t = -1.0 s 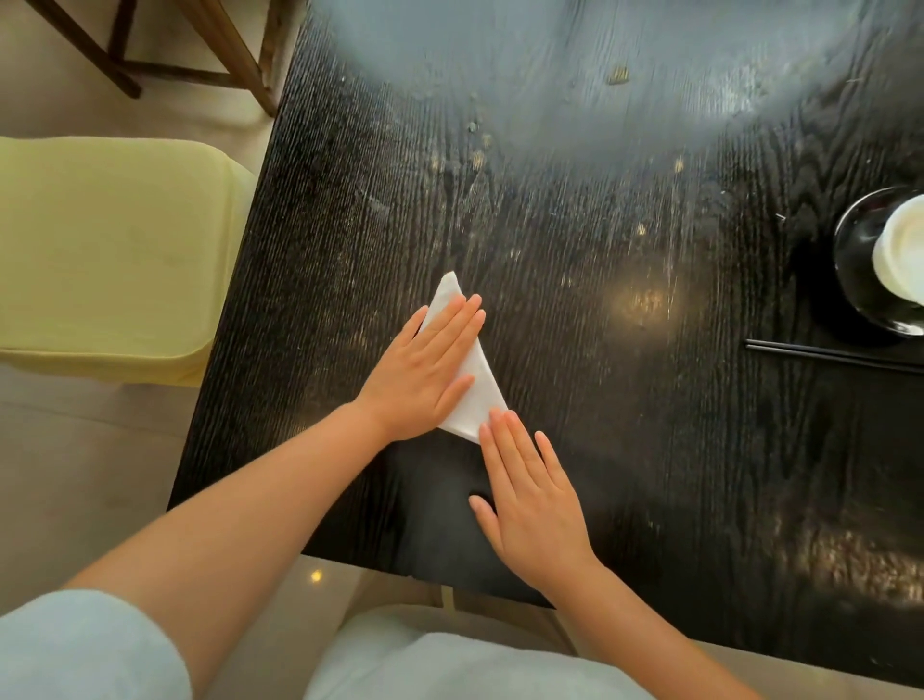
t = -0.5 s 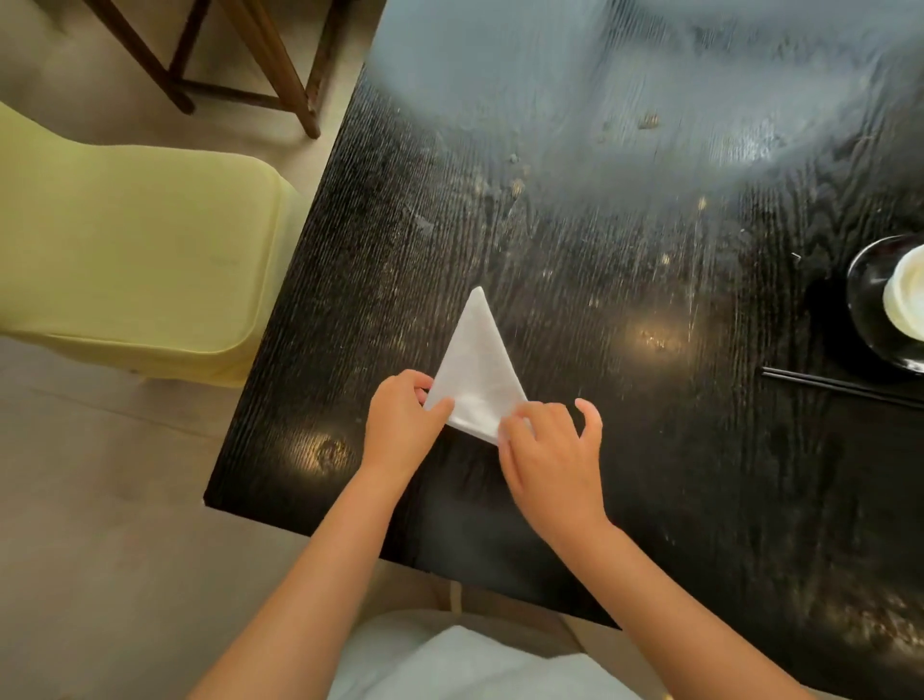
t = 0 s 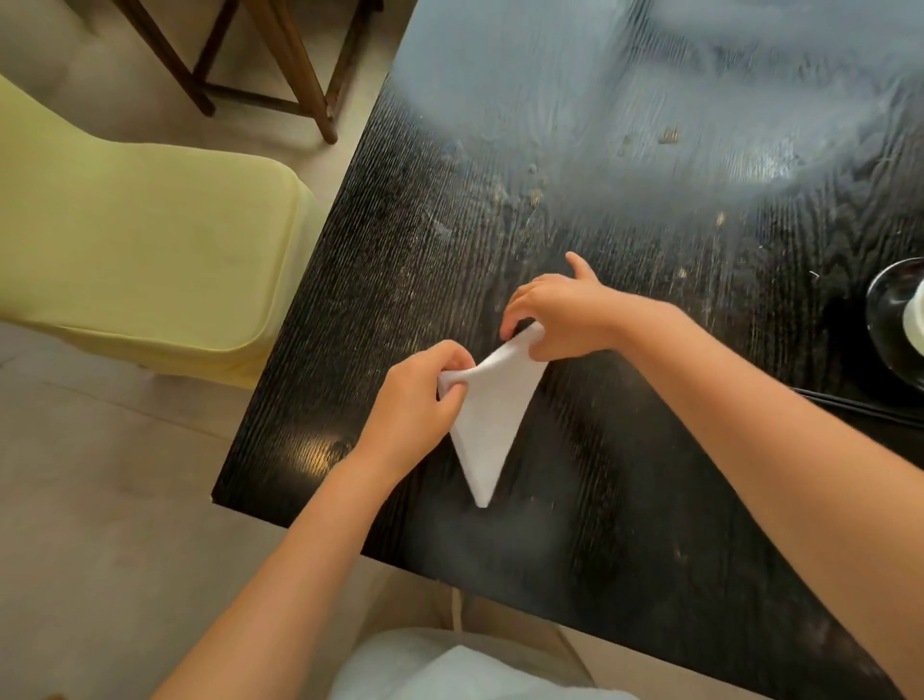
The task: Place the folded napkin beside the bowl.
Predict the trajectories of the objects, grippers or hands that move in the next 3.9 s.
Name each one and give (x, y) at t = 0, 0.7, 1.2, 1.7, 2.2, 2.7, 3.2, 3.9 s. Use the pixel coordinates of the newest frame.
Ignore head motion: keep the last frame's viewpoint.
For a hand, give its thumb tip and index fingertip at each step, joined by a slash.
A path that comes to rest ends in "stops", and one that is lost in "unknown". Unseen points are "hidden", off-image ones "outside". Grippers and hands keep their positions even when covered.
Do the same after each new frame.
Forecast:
white folded napkin: (491, 407) (537, 346) (582, 371) (684, 443) (877, 464) outside outside outside
left hand: (464, 377)/(473, 374) (470, 369)/(480, 355) (498, 371)/(504, 358) (584, 424)/(604, 404) (758, 444)/(769, 417) outside (886, 202)/(905, 188) (868, 220)/(913, 204)
right hand: (531, 343)/(502, 339) (601, 350)/(598, 352) (666, 412)/(657, 395) (777, 510)/(780, 495) outside outside outside outside

